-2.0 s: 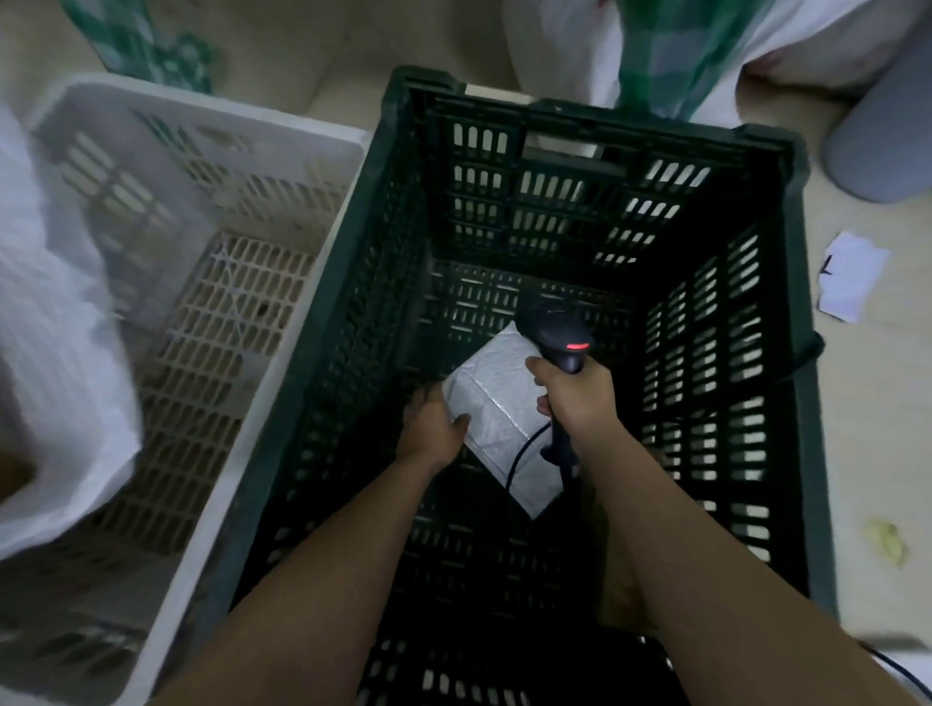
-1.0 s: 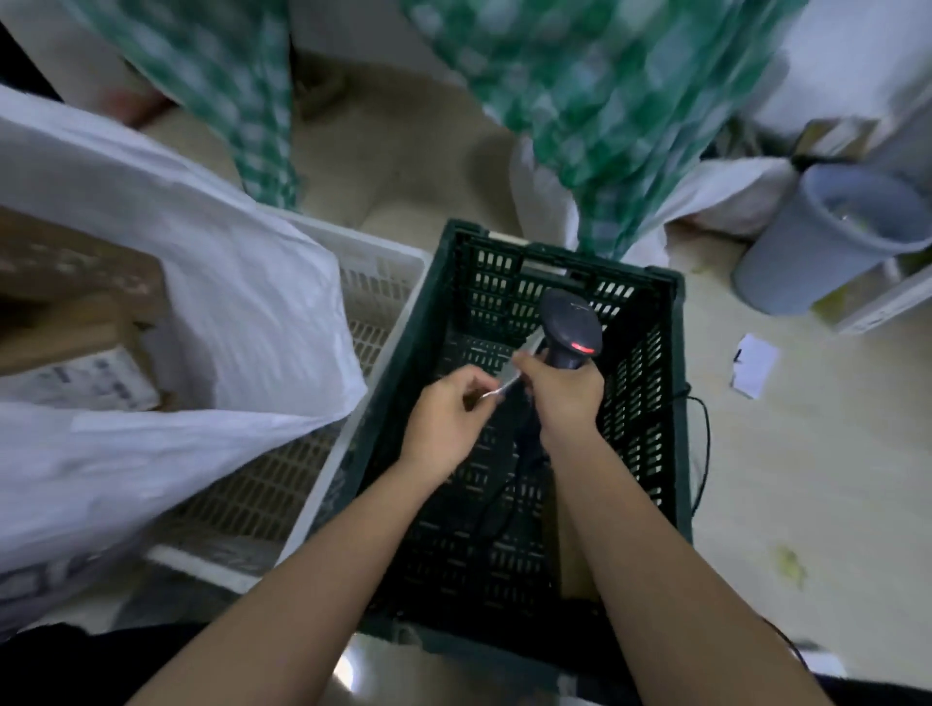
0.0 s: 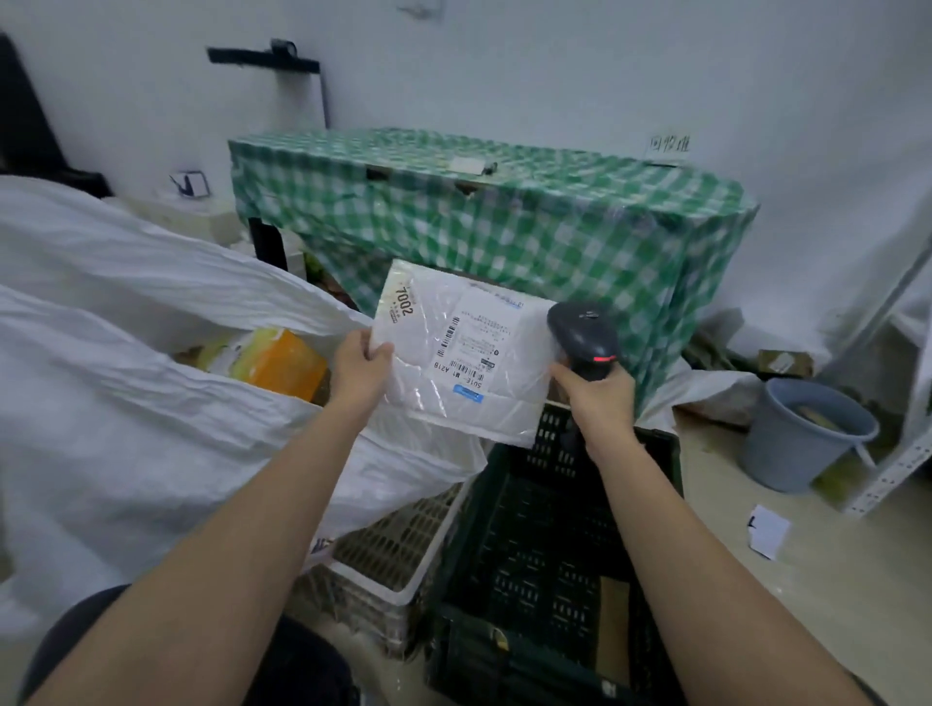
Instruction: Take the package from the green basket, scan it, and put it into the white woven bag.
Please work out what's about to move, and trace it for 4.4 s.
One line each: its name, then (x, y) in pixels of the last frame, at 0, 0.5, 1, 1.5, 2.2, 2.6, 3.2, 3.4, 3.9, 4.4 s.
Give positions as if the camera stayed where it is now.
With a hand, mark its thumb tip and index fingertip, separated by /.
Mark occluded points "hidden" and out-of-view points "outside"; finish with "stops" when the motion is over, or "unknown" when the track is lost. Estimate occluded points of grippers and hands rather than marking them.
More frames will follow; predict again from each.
white padded mailer: (463, 352) (401, 346) (380, 306) (351, 306) (251, 296) (221, 312) (175, 335) stops
black barcode scanner: (585, 348) (485, 285) (479, 266) (424, 325) (384, 322) (406, 343) (553, 439) (556, 464) (539, 510) (532, 500)
small brown cardboard box marked 5-2: (613, 629) (613, 629) (613, 629) (613, 629) (613, 629) (613, 629) (613, 629) (613, 629) (599, 636) (578, 580)
left hand: (385, 342)/(384, 337) (344, 274)/(337, 243) (303, 305)/(301, 299) (286, 257)/(290, 253) (159, 268)/(177, 255) (251, 304)/(246, 292) (552, 476)/(552, 467) (553, 503)/(555, 488) (539, 535)/(535, 531) (531, 525)/(534, 519)
right hand: (548, 362)/(563, 363) (448, 312)/(467, 295) (445, 279)/(467, 274) (424, 355)/(440, 362) (377, 347)/(389, 353) (393, 371)/(403, 373) (558, 458)/(536, 451) (575, 496)/(551, 472) (586, 594)/(619, 566) (566, 581)/(603, 564)

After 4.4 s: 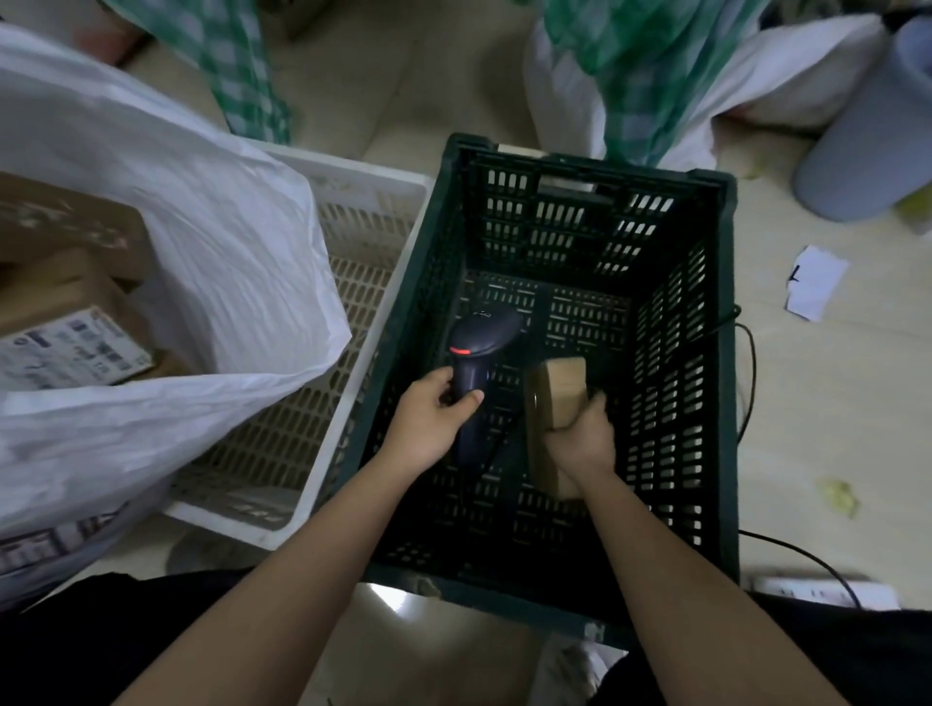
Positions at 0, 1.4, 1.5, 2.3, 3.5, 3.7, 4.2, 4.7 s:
black barcode scanner: (478, 351) (215, 259) (186, 255) (184, 262) (134, 361) (115, 351) outside outside
small brown cardboard box marked 5-2: (558, 425) (387, 495) (390, 452) (353, 630) outside outside (109, 408) (185, 176)
left hand: (478, 390)/(482, 379) (253, 369)/(256, 327) (230, 374)/(213, 326) (238, 371)/(164, 312) (234, 566)/(210, 381) (227, 523)/(177, 378) (6, 378)/(48, 333) outside
right hand: (540, 432)/(593, 395) (507, 383)/(584, 168) (491, 365)/(716, 77) (390, 482)/(348, 346) (201, 540)/(142, 297) (168, 526)/(65, 251) (207, 276)/(353, 124) outside

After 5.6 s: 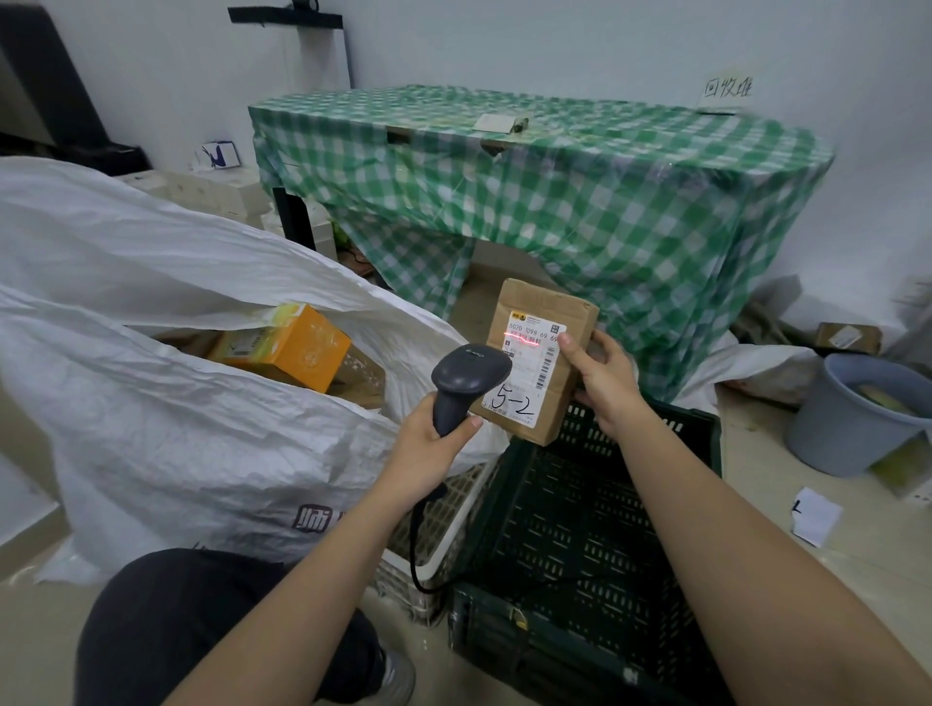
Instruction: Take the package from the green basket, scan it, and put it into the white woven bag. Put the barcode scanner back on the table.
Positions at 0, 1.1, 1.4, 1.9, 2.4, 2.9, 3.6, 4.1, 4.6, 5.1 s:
black barcode scanner: (463, 383) (262, 304) (305, 304) (455, 273) (622, 133) (665, 97) (646, 129) stops
small brown cardboard box marked 5-2: (534, 362) (372, 331) (397, 383) (397, 383) (397, 383) (397, 383) (397, 383) (397, 383) (397, 383) hidden
white woven bag: (226, 408) (226, 408) (226, 408) (226, 408) (226, 408) (226, 408) (226, 408) (202, 409) (203, 423) (234, 374)
left hand: (479, 412)/(467, 404) (265, 302)/(264, 309) (305, 304)/(306, 306) (476, 267)/(459, 270) (660, 131)/(637, 151) (631, 105)/(632, 99) (534, 176)/(537, 167) (389, 406)/(375, 384) (380, 400)/(376, 397) (197, 254)/(183, 270)
right hand: (560, 332)/(581, 327) (378, 344)/(395, 313) (399, 359)/(396, 337) (467, 328)/(456, 309) (633, 193)/(644, 139) (687, 112)/(692, 113) (584, 166)/(592, 147) (433, 425)/(424, 394) (447, 427)/(447, 394) (358, 250)/(356, 263)

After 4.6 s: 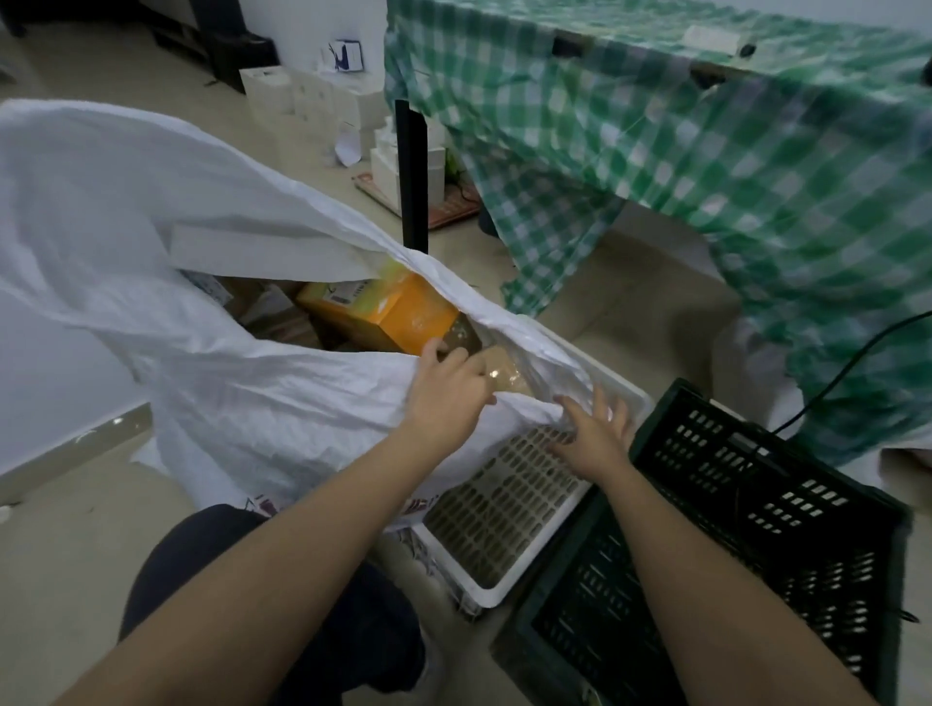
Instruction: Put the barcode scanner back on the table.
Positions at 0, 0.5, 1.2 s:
white woven bag: (284, 371) (323, 329) (280, 283)
left hand: (481, 396)/(477, 392) (301, 181)/(282, 199) (248, 207)/(212, 185)
right hand: (548, 439)/(556, 397) (503, 204)/(497, 222) (460, 166)/(453, 160)

